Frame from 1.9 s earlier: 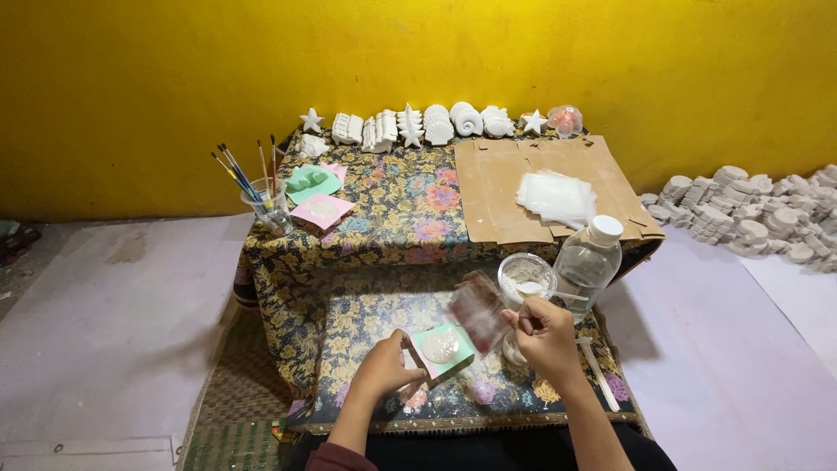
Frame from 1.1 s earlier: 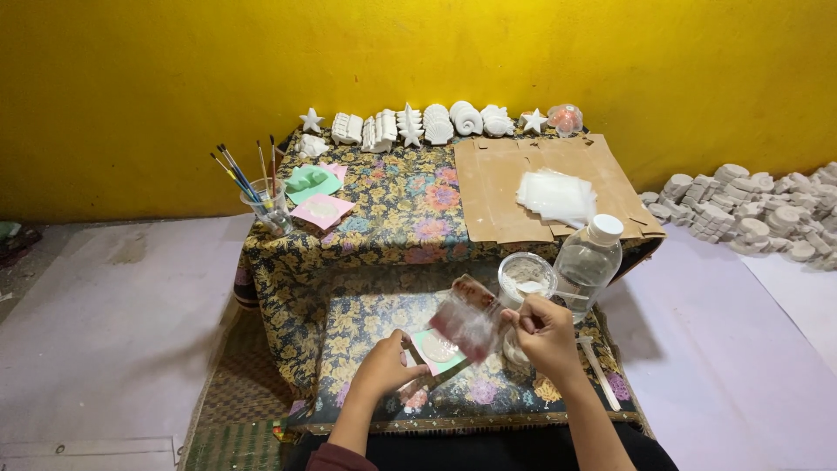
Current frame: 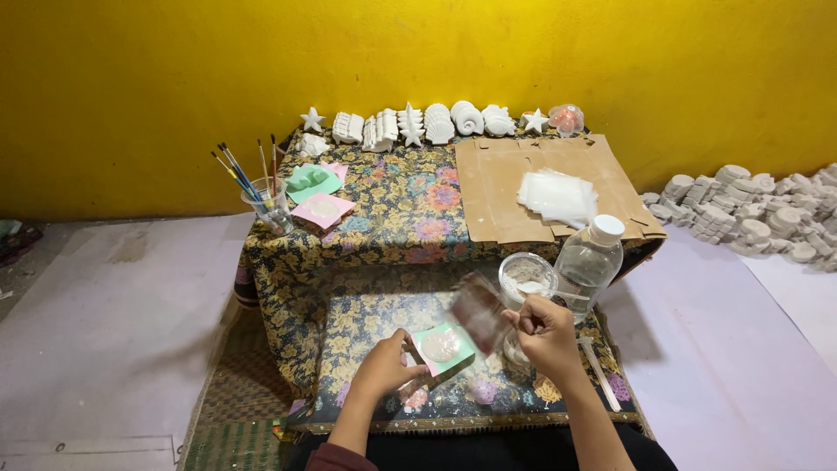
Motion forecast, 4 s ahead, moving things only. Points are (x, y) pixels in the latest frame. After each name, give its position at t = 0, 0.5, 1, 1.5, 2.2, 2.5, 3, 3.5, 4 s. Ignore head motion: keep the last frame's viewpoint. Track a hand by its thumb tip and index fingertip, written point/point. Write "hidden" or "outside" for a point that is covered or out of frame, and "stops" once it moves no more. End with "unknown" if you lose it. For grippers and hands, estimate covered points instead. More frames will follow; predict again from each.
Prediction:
red-brown card wrapped in clear plastic: (480, 313) (474, 324) (468, 328) (492, 313) (485, 314) (482, 315) (474, 328) (472, 326) (475, 312)
left hand: (424, 375)/(409, 348) (425, 375)/(407, 347) (425, 375)/(408, 349) (426, 376)/(410, 352) (423, 372)/(411, 358) (423, 372)/(413, 365) (424, 373)/(414, 366) (424, 374)/(413, 365) (412, 370)/(409, 355)

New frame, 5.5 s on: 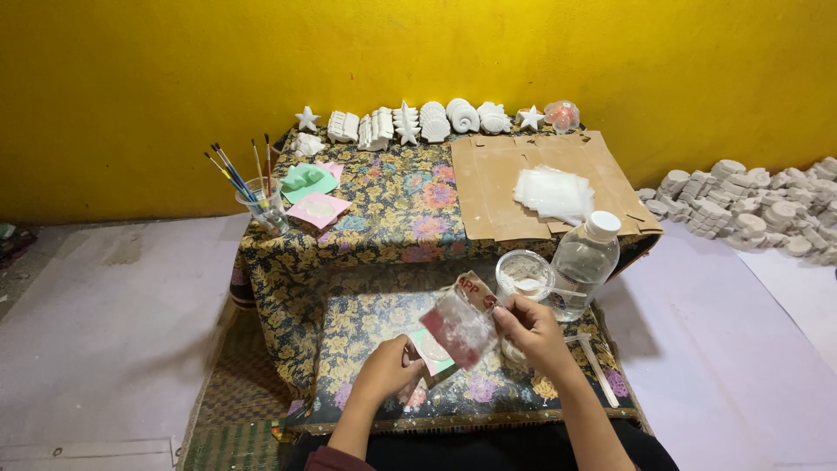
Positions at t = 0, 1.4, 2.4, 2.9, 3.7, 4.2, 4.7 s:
red-brown card wrapped in clear plastic: (462, 321) (461, 305) (487, 328) (467, 335) (486, 319) (473, 337) (468, 331)
right hand: (495, 315)/(494, 323) (499, 307)/(497, 316) (503, 309)/(505, 326) (500, 311)/(498, 325) (510, 303)/(508, 319) (504, 307)/(502, 321) (502, 310)/(503, 321)

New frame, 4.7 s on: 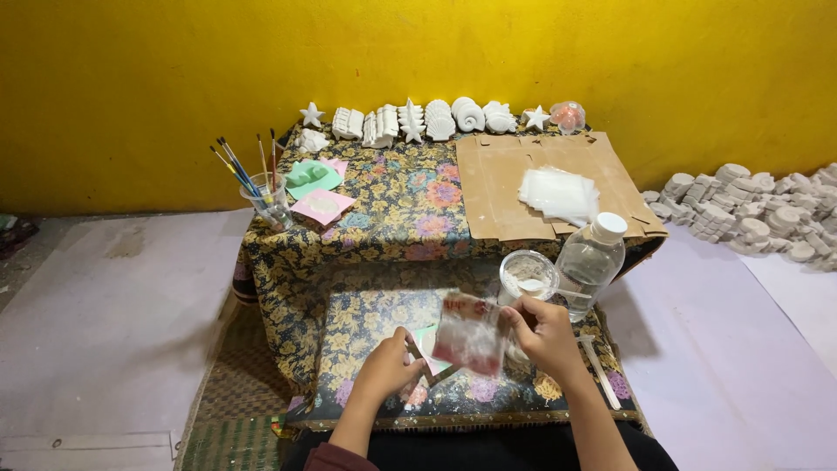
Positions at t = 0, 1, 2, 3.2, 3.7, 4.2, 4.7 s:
red-brown card wrapped in clear plastic: (471, 334) (488, 318) (471, 319) (478, 331) (469, 319) (445, 315) (501, 289)
left hand: (419, 364)/(408, 345) (424, 372)/(412, 361) (421, 368)/(413, 356) (421, 375)/(413, 358) (404, 350)/(406, 342) (422, 321)/(427, 329) (405, 352)/(402, 349)
right hand: (505, 313)/(506, 324) (506, 307)/(514, 326) (509, 307)/(510, 319) (507, 313)/(503, 320) (501, 315)/(501, 322) (469, 331)/(473, 346) (523, 303)/(518, 322)

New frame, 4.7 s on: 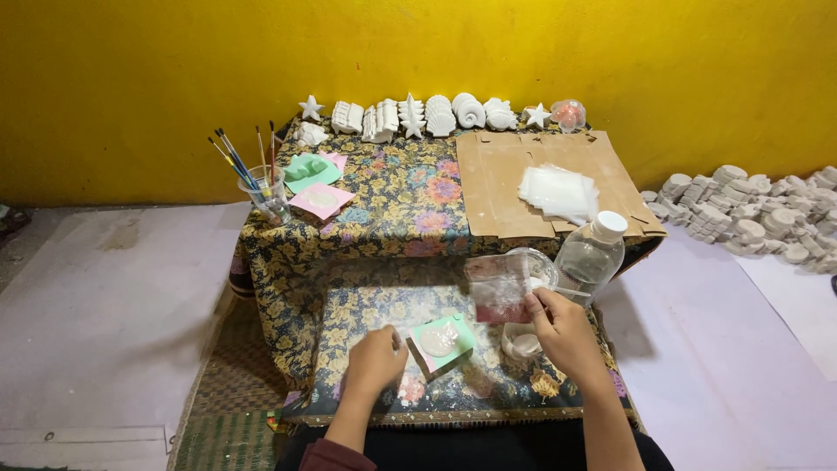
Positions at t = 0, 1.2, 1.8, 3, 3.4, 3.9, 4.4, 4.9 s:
red-brown card wrapped in clear plastic: (500, 288) (464, 315) (469, 311) (471, 344) (479, 309) (469, 317) (468, 327) (475, 313)
left hand: (402, 350)/(398, 347) (420, 367)/(411, 355) stops
right hand: (522, 301)/(516, 321) (502, 317)/(504, 325) (494, 319)/(495, 328) (502, 319)/(510, 331) (502, 314)/(508, 324) (507, 310)/(512, 321) (499, 311)/(503, 323) (500, 310)/(504, 324)

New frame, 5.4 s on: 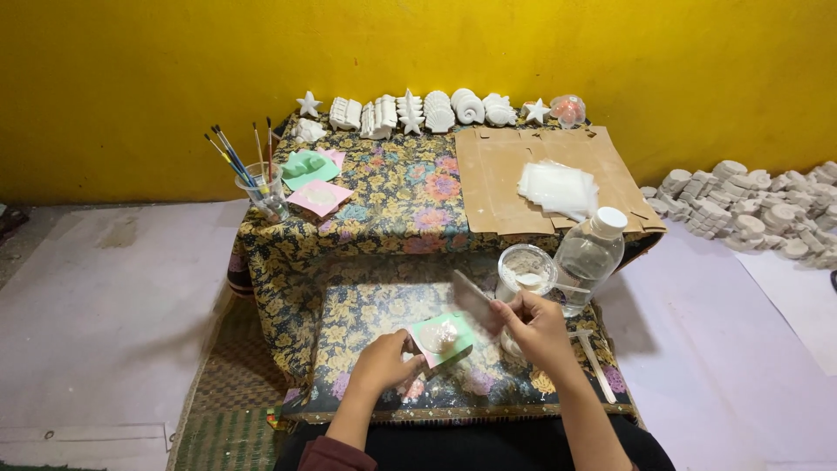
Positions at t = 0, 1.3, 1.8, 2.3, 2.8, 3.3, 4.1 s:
red-brown card wrapped in clear plastic: (476, 302) (476, 319) (471, 313) (480, 298) (485, 300) (475, 311) (451, 312)
left hand: (419, 361)/(409, 349) (417, 362)/(408, 351) (419, 362)/(410, 350) (419, 362)/(409, 350) (417, 359)/(409, 350) (403, 345)/(403, 349) (432, 334)/(430, 335)
right hand: (496, 308)/(505, 323) (509, 298)/(513, 313) (497, 302)/(502, 321) (503, 301)/(511, 319) (512, 298)/(520, 315) (507, 300)/(515, 316) (487, 311)/(489, 326)

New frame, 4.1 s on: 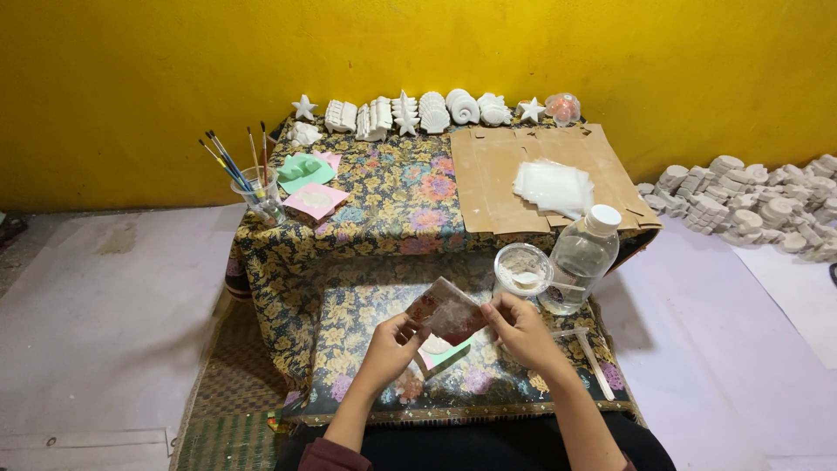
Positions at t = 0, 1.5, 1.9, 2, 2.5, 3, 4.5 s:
red-brown card wrapped in clear plastic: (447, 311) (490, 312) (484, 325) (490, 330) (458, 331) (461, 315) (464, 324)
left hand: (429, 333)/(427, 334) (357, 314)/(356, 322) (365, 320)/(335, 290) (377, 319)/(351, 293) (426, 327)/(432, 334) (408, 315)/(406, 314) (407, 358)/(399, 352)
right hand: (482, 309)/(486, 324) (500, 305)/(502, 320) (492, 310)/(503, 332) (501, 308)/(510, 331) (479, 313)/(484, 332) (491, 317)/(484, 339) (496, 311)/(496, 326)

